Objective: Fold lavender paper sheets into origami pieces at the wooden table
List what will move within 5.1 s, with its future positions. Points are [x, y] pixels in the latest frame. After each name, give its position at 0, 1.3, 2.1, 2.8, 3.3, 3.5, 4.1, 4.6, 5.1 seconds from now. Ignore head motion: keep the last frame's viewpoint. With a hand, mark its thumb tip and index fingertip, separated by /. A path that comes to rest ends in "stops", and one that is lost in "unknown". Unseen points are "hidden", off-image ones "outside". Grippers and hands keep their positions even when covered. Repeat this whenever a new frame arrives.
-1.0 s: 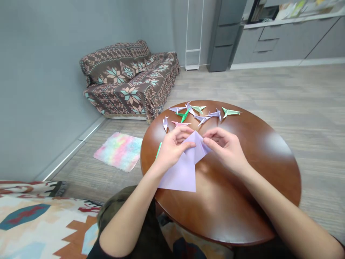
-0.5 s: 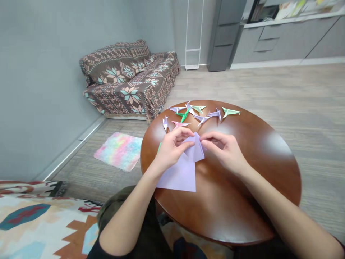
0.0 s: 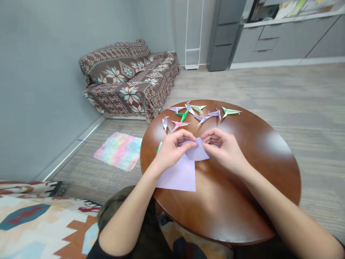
folded lavender origami paper: [197, 150] [194, 158] [195, 157] [195, 155] [193, 157] [193, 159] [194, 153] stops
left hand: [197, 142]/[194, 141] [197, 149]/[195, 149] [195, 143]/[195, 150] [194, 144]/[190, 142] [191, 145]/[193, 149] [193, 144]/[192, 152] [193, 148]/[195, 148] [200, 147]/[200, 148] [200, 146]/[199, 149]
right hand: [199, 144]/[202, 143] [196, 151]/[198, 155] [196, 150]/[200, 155] [199, 147]/[203, 146] [198, 151]/[196, 156] [198, 152]/[195, 155] [196, 149]/[199, 147] [197, 149]/[195, 152] [196, 149]/[198, 154]

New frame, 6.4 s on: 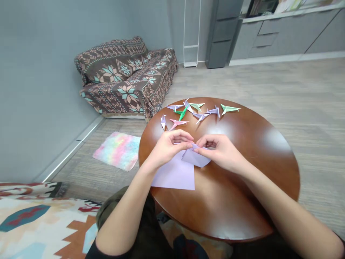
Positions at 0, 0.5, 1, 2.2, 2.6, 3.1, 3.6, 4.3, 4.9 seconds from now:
folded lavender origami paper: [196, 156] [195, 155] [195, 157] [201, 141] [202, 142] [195, 138] [192, 138] [199, 139] [201, 140]
left hand: [195, 145]/[193, 142] [193, 148]/[196, 142] [195, 147]/[193, 149] [195, 142]/[190, 144] [199, 143]/[194, 146] [193, 140]/[188, 145] [191, 141]/[183, 147] [201, 149]/[194, 152] [201, 149]/[195, 153]
right hand: [193, 150]/[198, 152] [193, 150]/[196, 147] [194, 150]/[195, 152] [194, 144]/[200, 133] [196, 144]/[203, 133] [198, 141]/[203, 134] [200, 140]/[204, 134] [204, 133]/[206, 133] [207, 130]/[211, 131]

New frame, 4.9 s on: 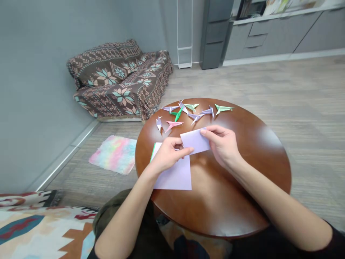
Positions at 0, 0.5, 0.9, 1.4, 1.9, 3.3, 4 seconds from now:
folded lavender origami paper: [195, 141] [193, 144] [187, 139] [192, 143] [179, 139] [201, 152] [198, 152]
left hand: [196, 150]/[190, 154] [192, 150]/[192, 149] [185, 142]/[182, 146] [190, 148]/[187, 150] [178, 142]/[175, 144] [205, 142]/[202, 144] [197, 136]/[194, 143]
right hand: [201, 131]/[204, 132] [208, 125]/[207, 131] [194, 141]/[196, 145] [192, 149]/[193, 151] [197, 144]/[198, 147] [204, 143]/[205, 149] [208, 142]/[209, 149]

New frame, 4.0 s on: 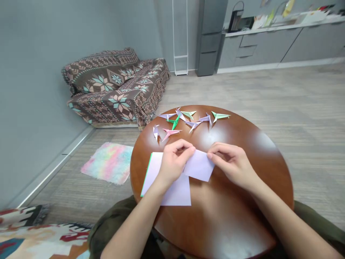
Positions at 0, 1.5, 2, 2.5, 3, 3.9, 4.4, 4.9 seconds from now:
folded lavender origami paper: [198, 165] [204, 149] [204, 151] [204, 147] [202, 154] [197, 150] [206, 160] [204, 155]
left hand: [197, 149]/[194, 156] [196, 147]/[200, 147] [194, 143]/[198, 153] [198, 148]/[202, 154] [206, 163]/[206, 147] [191, 146]/[190, 138] [201, 156]/[200, 152] [203, 153]/[203, 158]
right hand: [208, 154]/[209, 162] [209, 150]/[209, 140] [213, 154]/[216, 152] [212, 154]/[207, 150] [204, 163]/[203, 141] [210, 153]/[211, 144] [213, 151]/[218, 142] [210, 149]/[217, 150]

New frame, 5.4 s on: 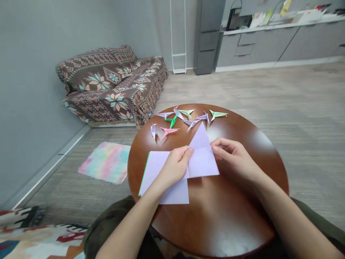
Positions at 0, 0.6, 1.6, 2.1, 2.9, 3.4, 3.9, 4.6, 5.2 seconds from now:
folded lavender origami paper: [201, 155] [199, 162] [197, 133] [197, 164] [201, 176] [200, 178] [198, 172] [218, 162] [213, 165]
left hand: [195, 148]/[196, 159] [197, 148]/[197, 159] [183, 155]/[193, 145] [195, 161]/[194, 141] [196, 170]/[198, 173] [198, 166]/[195, 169] [191, 158]/[191, 162] [209, 162]/[208, 153] [211, 163]/[215, 164]
right hand: [210, 148]/[211, 153] [207, 157]/[210, 161] [218, 146]/[219, 140] [215, 165]/[210, 164] [218, 170]/[218, 174] [217, 171]/[220, 178] [215, 160]/[218, 149] [213, 158]/[211, 157] [216, 157]/[215, 160]

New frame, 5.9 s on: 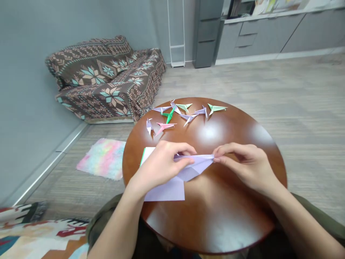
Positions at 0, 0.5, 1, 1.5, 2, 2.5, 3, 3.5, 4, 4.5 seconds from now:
folded lavender origami paper: [194, 164] [196, 168] [198, 167] [198, 169] [197, 166] [197, 167] [200, 168] [204, 167] [200, 166] [205, 165]
left hand: [193, 161]/[198, 160] [197, 172]/[200, 170] [199, 170]/[200, 171] [200, 168]/[202, 171] [197, 167]/[200, 169] [196, 167]/[199, 170] [203, 168]/[207, 168] [206, 163]/[208, 164] [201, 162]/[204, 163] [207, 161]/[209, 162]
right hand: [215, 157]/[215, 161] [218, 160]/[215, 165] [210, 167]/[209, 157] [211, 164]/[211, 165] [216, 161]/[215, 163] [214, 162]/[217, 163] [208, 167]/[209, 167] [212, 159]/[215, 162] [218, 151]/[219, 157] [214, 157]/[213, 161]

